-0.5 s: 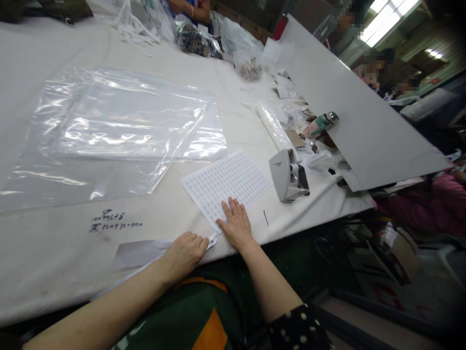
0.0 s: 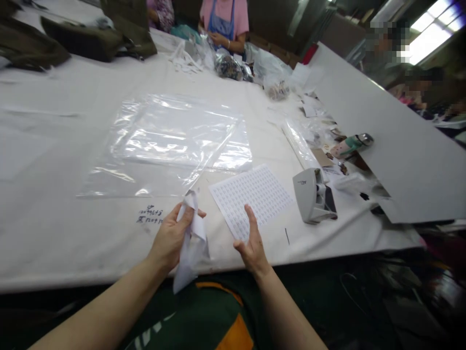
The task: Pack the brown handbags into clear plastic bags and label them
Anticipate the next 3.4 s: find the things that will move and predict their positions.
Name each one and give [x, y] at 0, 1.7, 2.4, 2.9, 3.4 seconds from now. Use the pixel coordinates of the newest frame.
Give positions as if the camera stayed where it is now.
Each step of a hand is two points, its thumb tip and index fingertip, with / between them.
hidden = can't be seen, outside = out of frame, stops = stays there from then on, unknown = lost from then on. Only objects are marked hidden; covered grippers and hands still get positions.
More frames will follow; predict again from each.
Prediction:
white paper strips: [192, 241] [133, 132] outside hidden [18, 50]
right hand: [233, 243]/[248, 209] [34, 46]/[53, 57] [29, 78]/[73, 71] unknown

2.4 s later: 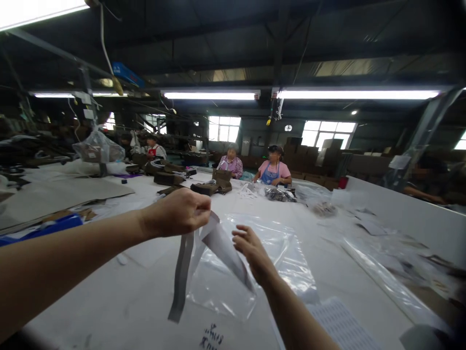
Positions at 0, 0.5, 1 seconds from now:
white paper strips: [209, 243] [184, 252] [236, 233]
left hand: [209, 214]/[204, 222] [200, 208]/[198, 214] [196, 192]/[199, 184]
right hand: [235, 237]/[237, 229] [217, 221]/[220, 209] [238, 190]/[235, 191]

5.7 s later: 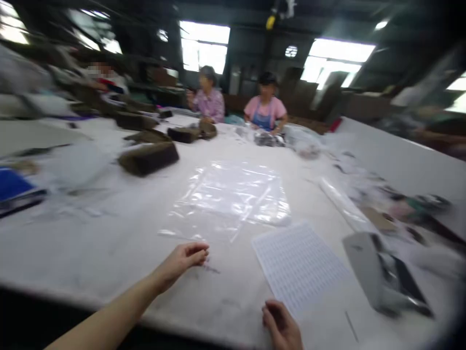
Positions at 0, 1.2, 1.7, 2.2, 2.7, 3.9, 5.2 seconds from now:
printed label sheets: [299, 264] [301, 247] [304, 282] [251, 262] [233, 267] [241, 280] [235, 280]
left hand: [206, 253]/[210, 251] [269, 256]/[269, 257] [265, 248]/[267, 250] [230, 240]/[227, 235] [203, 245]/[199, 236] [219, 229]/[217, 224] [213, 235]/[210, 232]
right hand: [274, 311]/[274, 308] [320, 261]/[324, 258] [335, 301]/[329, 285] [287, 261]/[279, 257] [284, 257]/[278, 254] [269, 261]/[265, 256] [263, 262]/[262, 255]

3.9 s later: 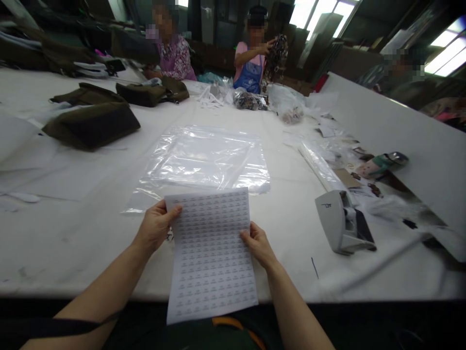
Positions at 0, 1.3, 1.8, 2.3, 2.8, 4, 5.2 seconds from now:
left hand: [182, 206]/[182, 200] [181, 212]/[179, 209] [181, 212]/[178, 210] [179, 214]/[179, 208] [179, 214]/[179, 207] [169, 209]/[167, 206] [177, 200]/[165, 195]
right hand: [242, 230]/[239, 226] [238, 231]/[238, 224] [238, 232]/[240, 223] [238, 232]/[242, 221] [240, 211]/[240, 207] [248, 215]/[244, 214] [251, 213]/[255, 208]

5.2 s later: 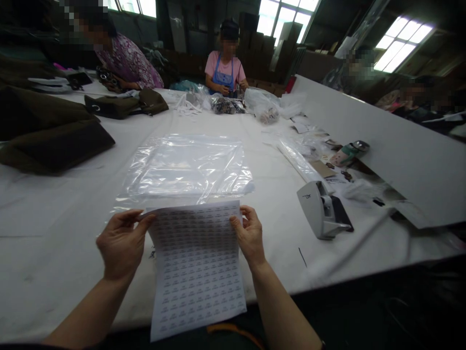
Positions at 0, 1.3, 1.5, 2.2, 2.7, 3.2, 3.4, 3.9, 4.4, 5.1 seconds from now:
printed label sheets: [197, 264] [195, 273] [193, 275] [199, 270] [198, 268] [198, 269] [198, 268] [198, 268] [199, 268] [189, 278]
left hand: [155, 215]/[142, 212] [198, 217]/[202, 189] [217, 217]/[224, 199] [220, 220]/[223, 202] [217, 218]/[223, 198] [218, 227]/[225, 202] [214, 225]/[223, 201] [214, 229]/[224, 205] [212, 228]/[222, 204] [207, 229]/[218, 203]
right hand: [233, 216]/[237, 211] [225, 211]/[222, 214] [221, 214]/[219, 217] [221, 223]/[224, 226] [223, 229]/[223, 228] [219, 227]/[221, 230] [220, 231]/[221, 231] [216, 232]/[220, 234] [218, 236]/[220, 237] [213, 234]/[215, 237]

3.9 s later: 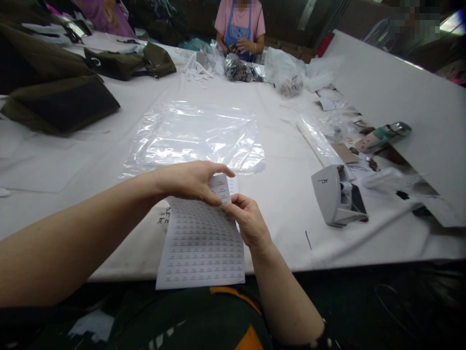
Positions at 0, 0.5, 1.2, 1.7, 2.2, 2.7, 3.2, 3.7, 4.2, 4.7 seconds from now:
printed label sheets: [202, 238] [203, 238] [193, 246] [198, 241] [204, 244] [204, 245] [204, 245] [203, 243] [197, 233] [192, 223]
left hand: [221, 202]/[233, 178] [219, 200]/[231, 178] [214, 200]/[226, 176] [221, 188]/[225, 181] [221, 206]/[229, 199] [220, 208]/[225, 207] [217, 211]/[225, 206] [217, 214]/[222, 197] [222, 201]/[230, 183] [222, 201]/[238, 191]
right hand: [223, 205]/[227, 207] [225, 209]/[227, 211] [220, 206]/[221, 210] [227, 201]/[226, 204] [227, 207]/[225, 206] [229, 210]/[225, 210] [226, 212]/[222, 213] [225, 216]/[222, 213] [223, 215]/[220, 216] [230, 213]/[233, 204]

